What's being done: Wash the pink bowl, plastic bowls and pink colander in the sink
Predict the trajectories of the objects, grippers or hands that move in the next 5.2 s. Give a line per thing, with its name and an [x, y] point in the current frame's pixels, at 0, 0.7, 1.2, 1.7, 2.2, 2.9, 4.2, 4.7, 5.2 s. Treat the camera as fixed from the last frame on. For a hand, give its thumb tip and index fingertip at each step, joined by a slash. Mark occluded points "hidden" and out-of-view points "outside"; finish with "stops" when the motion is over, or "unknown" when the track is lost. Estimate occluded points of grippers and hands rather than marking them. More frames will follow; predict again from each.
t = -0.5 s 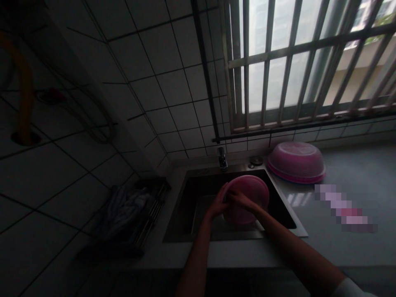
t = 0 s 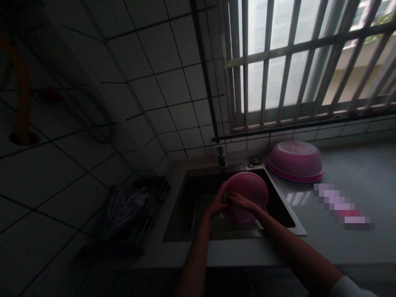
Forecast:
small scrubbing sponge: [225, 198] [230, 191] [226, 195] [225, 197] [227, 197] [236, 183] [233, 185] [235, 182] [236, 182]
right hand: [225, 197]/[224, 198] [230, 189]/[229, 190] [225, 195]/[224, 195] [225, 197]/[224, 196] [227, 196]/[226, 196] [236, 180]/[236, 182] [234, 182]/[233, 184] [235, 179]/[235, 182] [237, 179]/[236, 180]

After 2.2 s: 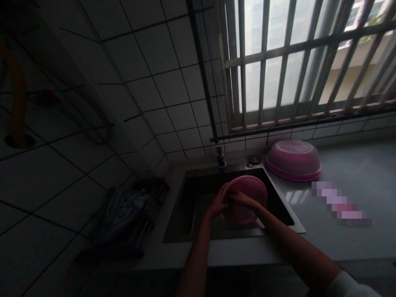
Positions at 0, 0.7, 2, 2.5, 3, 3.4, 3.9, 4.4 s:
small scrubbing sponge: [226, 197] [235, 183] [232, 184] [235, 181] [235, 182] [232, 188] [227, 192] [225, 195]
right hand: [227, 196]/[226, 196] [235, 180]/[235, 182] [233, 182]/[232, 184] [234, 179]/[234, 182] [236, 178]/[235, 180] [231, 185]/[230, 186] [228, 191]/[227, 191] [225, 194]/[224, 195]

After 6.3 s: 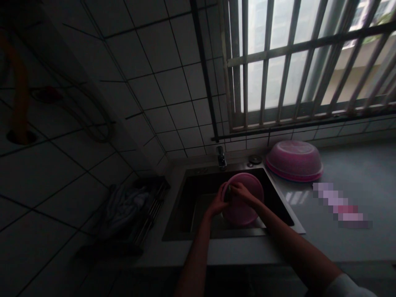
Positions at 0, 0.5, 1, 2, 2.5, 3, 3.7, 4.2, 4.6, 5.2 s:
pink plastic bowl: [243, 199] [244, 197] [244, 197] [246, 197] [244, 198] [244, 197] [240, 199] [235, 191] [233, 204] [231, 198]
small scrubbing sponge: [229, 190] [234, 184] [237, 183] [234, 183] [235, 183] [235, 183] [238, 185] [226, 202] [222, 183] [245, 179]
left hand: [234, 205]/[228, 182] [235, 204]/[229, 181] [235, 203]/[229, 181] [236, 203]/[228, 183] [234, 203]/[229, 182] [235, 203]/[229, 182] [230, 193]/[228, 181] [218, 183]/[219, 180] [222, 191]/[223, 187] [216, 193]/[218, 183]
right hand: [229, 189]/[228, 190] [233, 183]/[232, 184] [235, 180]/[235, 182] [235, 179]/[235, 181] [234, 181]/[234, 183] [235, 181]/[234, 183] [240, 183]/[238, 182] [226, 201]/[229, 202] [226, 188]/[222, 186] [246, 181]/[243, 178]

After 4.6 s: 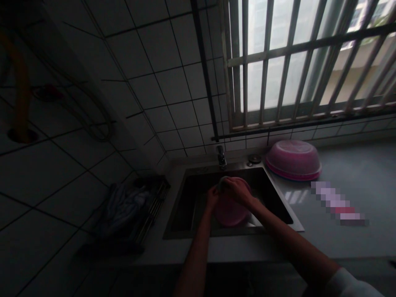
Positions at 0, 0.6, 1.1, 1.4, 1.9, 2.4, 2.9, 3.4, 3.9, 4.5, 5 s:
small scrubbing sponge: [222, 182] [245, 178] [231, 178] [244, 177] [240, 175] [230, 180] [228, 182] [233, 178] [231, 179] [226, 183] [230, 180]
right hand: [226, 187]/[222, 185] [246, 180]/[242, 177] [236, 184]/[230, 182] [246, 179]/[242, 177] [242, 180]/[238, 177] [235, 186]/[228, 182] [232, 189]/[225, 185] [237, 185]/[231, 181] [236, 185]/[230, 180] [232, 189]/[223, 185] [236, 186]/[228, 181]

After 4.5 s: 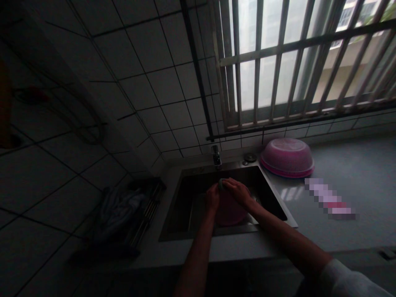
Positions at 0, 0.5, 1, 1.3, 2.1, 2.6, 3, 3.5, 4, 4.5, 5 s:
pink plastic bowl: [231, 204] [231, 203] [228, 197] [230, 203] [228, 195] [227, 200] [230, 203] [226, 197] [227, 197] [226, 198] [228, 202]
small scrubbing sponge: [222, 183] [225, 180] [236, 175] [224, 180] [236, 173] [225, 178] [226, 179] [234, 176] [234, 176] [233, 176] [226, 178]
left hand: [219, 188]/[223, 183] [217, 187]/[221, 183] [210, 187]/[213, 181] [218, 187]/[223, 183] [210, 187]/[211, 179] [212, 188]/[213, 180] [215, 190]/[219, 183] [211, 189]/[213, 182] [210, 189]/[213, 182] [211, 189]/[214, 182] [214, 189]/[218, 183]
right hand: [227, 189]/[219, 185] [231, 186]/[224, 181] [239, 179]/[234, 174] [230, 186]/[223, 182] [239, 177]/[235, 172] [232, 184]/[225, 179] [232, 185]/[225, 181] [237, 180]/[232, 176] [237, 180]/[232, 175] [236, 180]/[231, 176] [233, 183]/[226, 180]

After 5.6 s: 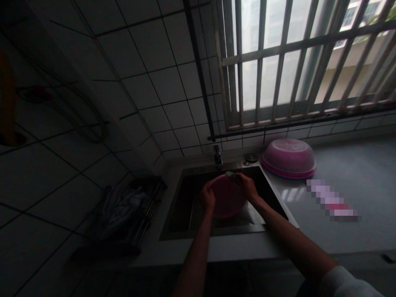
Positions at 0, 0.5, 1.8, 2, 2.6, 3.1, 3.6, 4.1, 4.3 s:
pink plastic bowl: [226, 196] [229, 200] [231, 204] [229, 201] [227, 196] [229, 203] stops
small scrubbing sponge: [231, 174] [226, 178] [224, 180] [224, 179] [234, 176] [228, 179] stops
right hand: [238, 181]/[233, 175] [235, 185]/[228, 180] [232, 187]/[224, 181] [233, 185]/[225, 180] [239, 181]/[233, 175] [235, 185]/[228, 180] stops

